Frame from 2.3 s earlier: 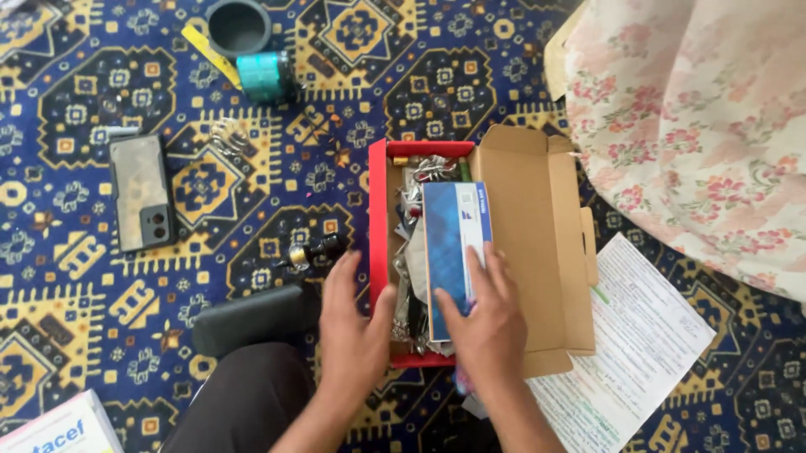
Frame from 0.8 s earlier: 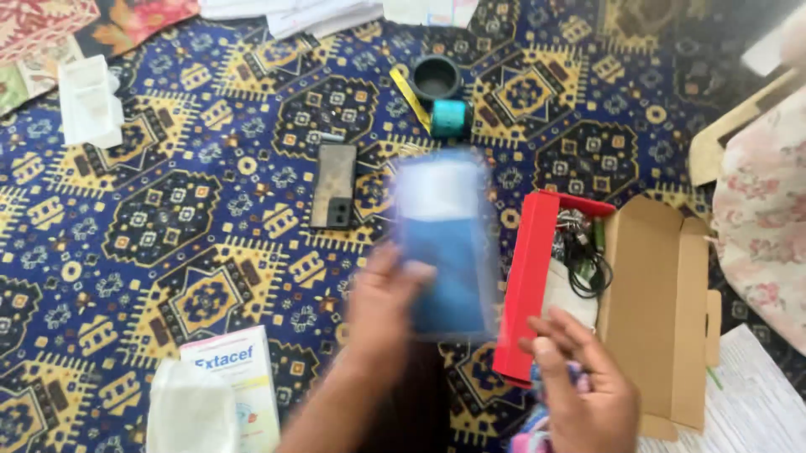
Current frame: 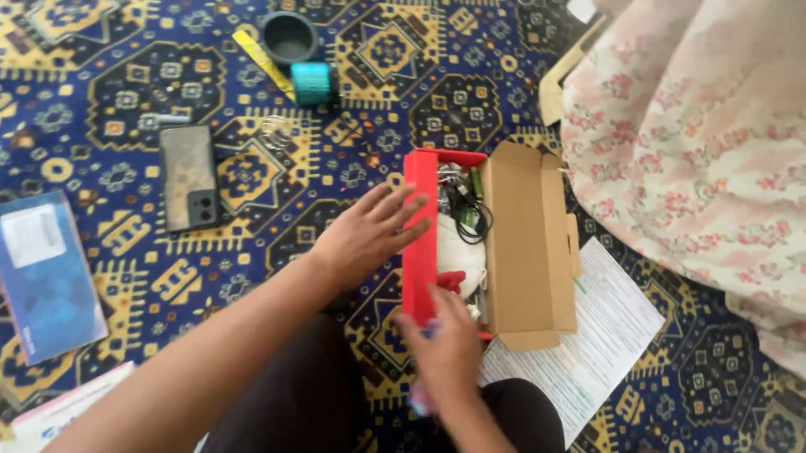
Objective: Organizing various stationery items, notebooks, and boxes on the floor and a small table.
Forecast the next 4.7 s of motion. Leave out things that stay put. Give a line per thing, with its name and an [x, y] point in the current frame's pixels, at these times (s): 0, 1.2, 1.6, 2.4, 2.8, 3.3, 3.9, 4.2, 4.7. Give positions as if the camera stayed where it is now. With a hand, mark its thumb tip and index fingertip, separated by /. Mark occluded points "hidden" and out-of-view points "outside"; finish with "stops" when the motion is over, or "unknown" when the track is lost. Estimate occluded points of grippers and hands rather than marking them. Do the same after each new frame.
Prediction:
red Intex keyboard box: [476, 245] [477, 249] [477, 246] [474, 244] [465, 246] [463, 249] [453, 253] [435, 269] [435, 276]
pink and blue cloth: [422, 384] hidden hidden hidden hidden [547, 315] [547, 364] [493, 375] [510, 399]
left hand: [378, 238]/[409, 210] [413, 258]/[414, 252] [415, 246]/[422, 247] [429, 270]/[418, 262] [424, 282]/[416, 269] [397, 291]/[412, 273] [395, 287]/[405, 262] [381, 300]/[399, 280] [388, 222]/[365, 179]
right hand: [408, 318]/[434, 289] [452, 328]/[451, 300] [453, 330]/[448, 304] [452, 333]/[447, 304] [445, 334]/[447, 310] [557, 269]/[569, 265] [552, 304]/[559, 281] [497, 361]/[493, 312] [495, 335]/[514, 313]

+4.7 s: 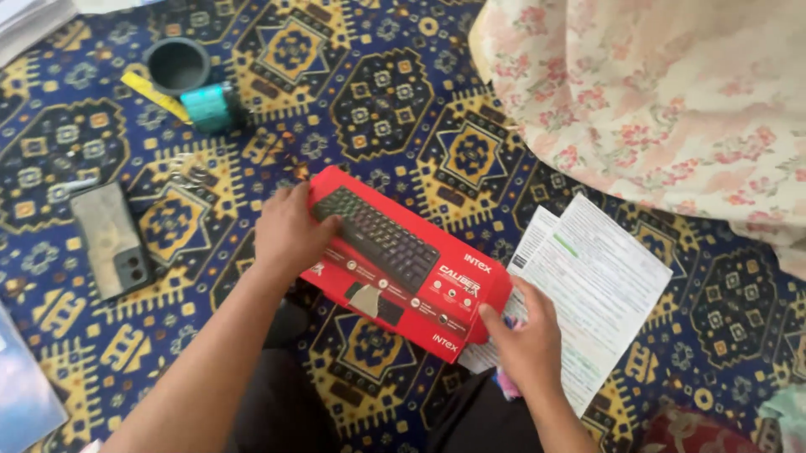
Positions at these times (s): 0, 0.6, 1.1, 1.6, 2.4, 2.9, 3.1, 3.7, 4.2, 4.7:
red Intex keyboard box: [403, 262] [401, 244] [403, 241] [406, 248] [412, 261] [413, 259] [433, 263] [425, 251] [435, 234] [427, 238]
pink and blue cloth: [508, 375] [540, 332] [525, 323] [513, 330] [523, 352] [535, 347] [546, 348] [523, 354] [516, 329] [514, 325]
left hand: [340, 214]/[305, 173] [315, 133]/[318, 162] [308, 133]/[325, 152] [325, 197]/[320, 196] [331, 208]/[322, 208] [320, 218]/[318, 208] [326, 228]/[322, 220] [322, 226]/[339, 224] [346, 214]/[329, 181] [348, 211]/[326, 188]
right hand: [482, 309]/[500, 281] [536, 246]/[513, 274] [527, 247]/[503, 265] [503, 275]/[504, 282] [508, 274]/[516, 257] [521, 271]/[525, 254] [544, 268]/[530, 247] [495, 286]/[526, 255] [511, 261]/[545, 239] [557, 244]/[537, 229]

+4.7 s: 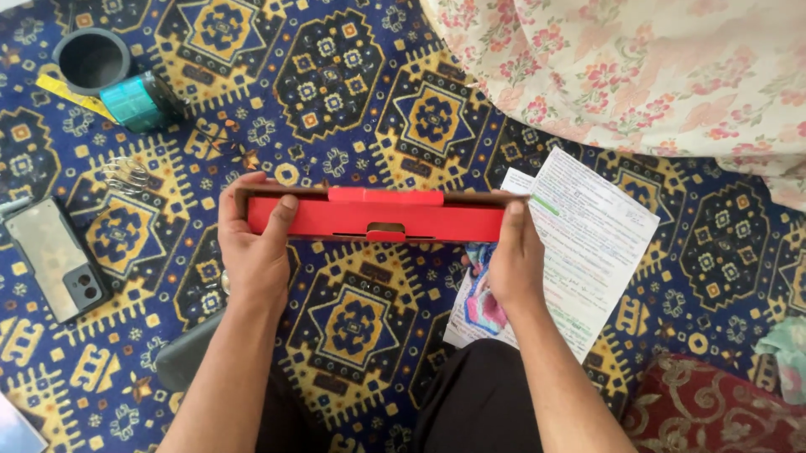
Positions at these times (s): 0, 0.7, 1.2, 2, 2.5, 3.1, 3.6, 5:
red Intex keyboard box: [382, 216] [382, 213] [386, 214] [387, 213] [390, 212] [397, 208] stops
pink and blue cloth: [482, 293] [481, 291] [489, 287] [488, 281] [488, 281] [485, 284] [486, 280] [398, 301]
left hand: [293, 200]/[266, 178] [286, 194]/[267, 183] [267, 194]/[259, 182] [259, 201]/[258, 162] [250, 185]/[275, 180] [295, 184]/[301, 157] [389, 198]/[391, 179] [391, 190]/[393, 177]
right hand: [513, 205]/[494, 193] [520, 215]/[498, 189] [542, 211]/[497, 194] [543, 201]/[501, 190] [536, 202]/[496, 184] [527, 208]/[501, 182] [533, 206]/[503, 182] [399, 224]/[411, 219]

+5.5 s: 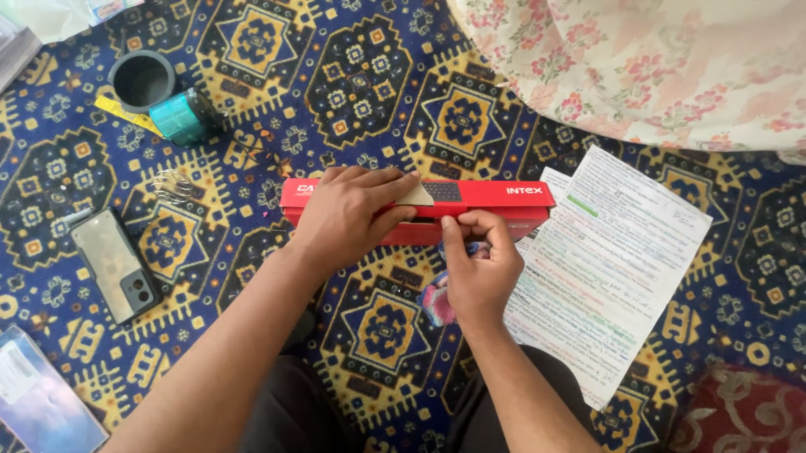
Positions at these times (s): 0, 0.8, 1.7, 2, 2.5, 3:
red Intex keyboard box: [418, 208] [415, 208] [407, 201] [407, 202] [398, 204] [390, 213]
pink and blue cloth: [438, 298] [500, 288] hidden hidden [438, 279] [433, 260]
left hand: [410, 214]/[413, 176] [411, 216]/[415, 175] [388, 220]/[403, 173] [391, 222]/[403, 169] [391, 216]/[397, 176] [378, 235]/[385, 199]
right hand: [453, 220]/[458, 221] [513, 212]/[532, 190] [414, 228]/[417, 204] [414, 228]/[414, 215] [410, 212]/[418, 196] [434, 239]/[423, 197]

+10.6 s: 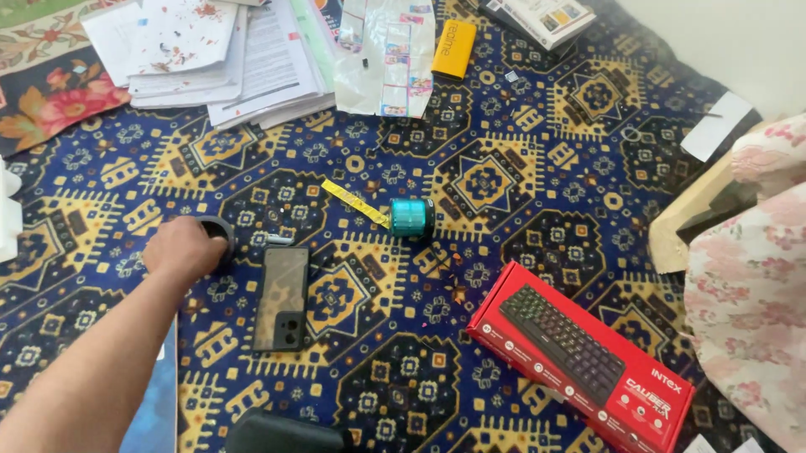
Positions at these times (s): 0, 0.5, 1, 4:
teal cylindrical speaker: [411, 216] [411, 213] [322, 267] [28, 421]
translucent black phone case: [282, 298] [282, 298] [282, 298] [265, 301]
left hand: [215, 245]/[196, 239] [404, 228]/[402, 231] [319, 315]/[323, 312] [305, 307]/[304, 305]

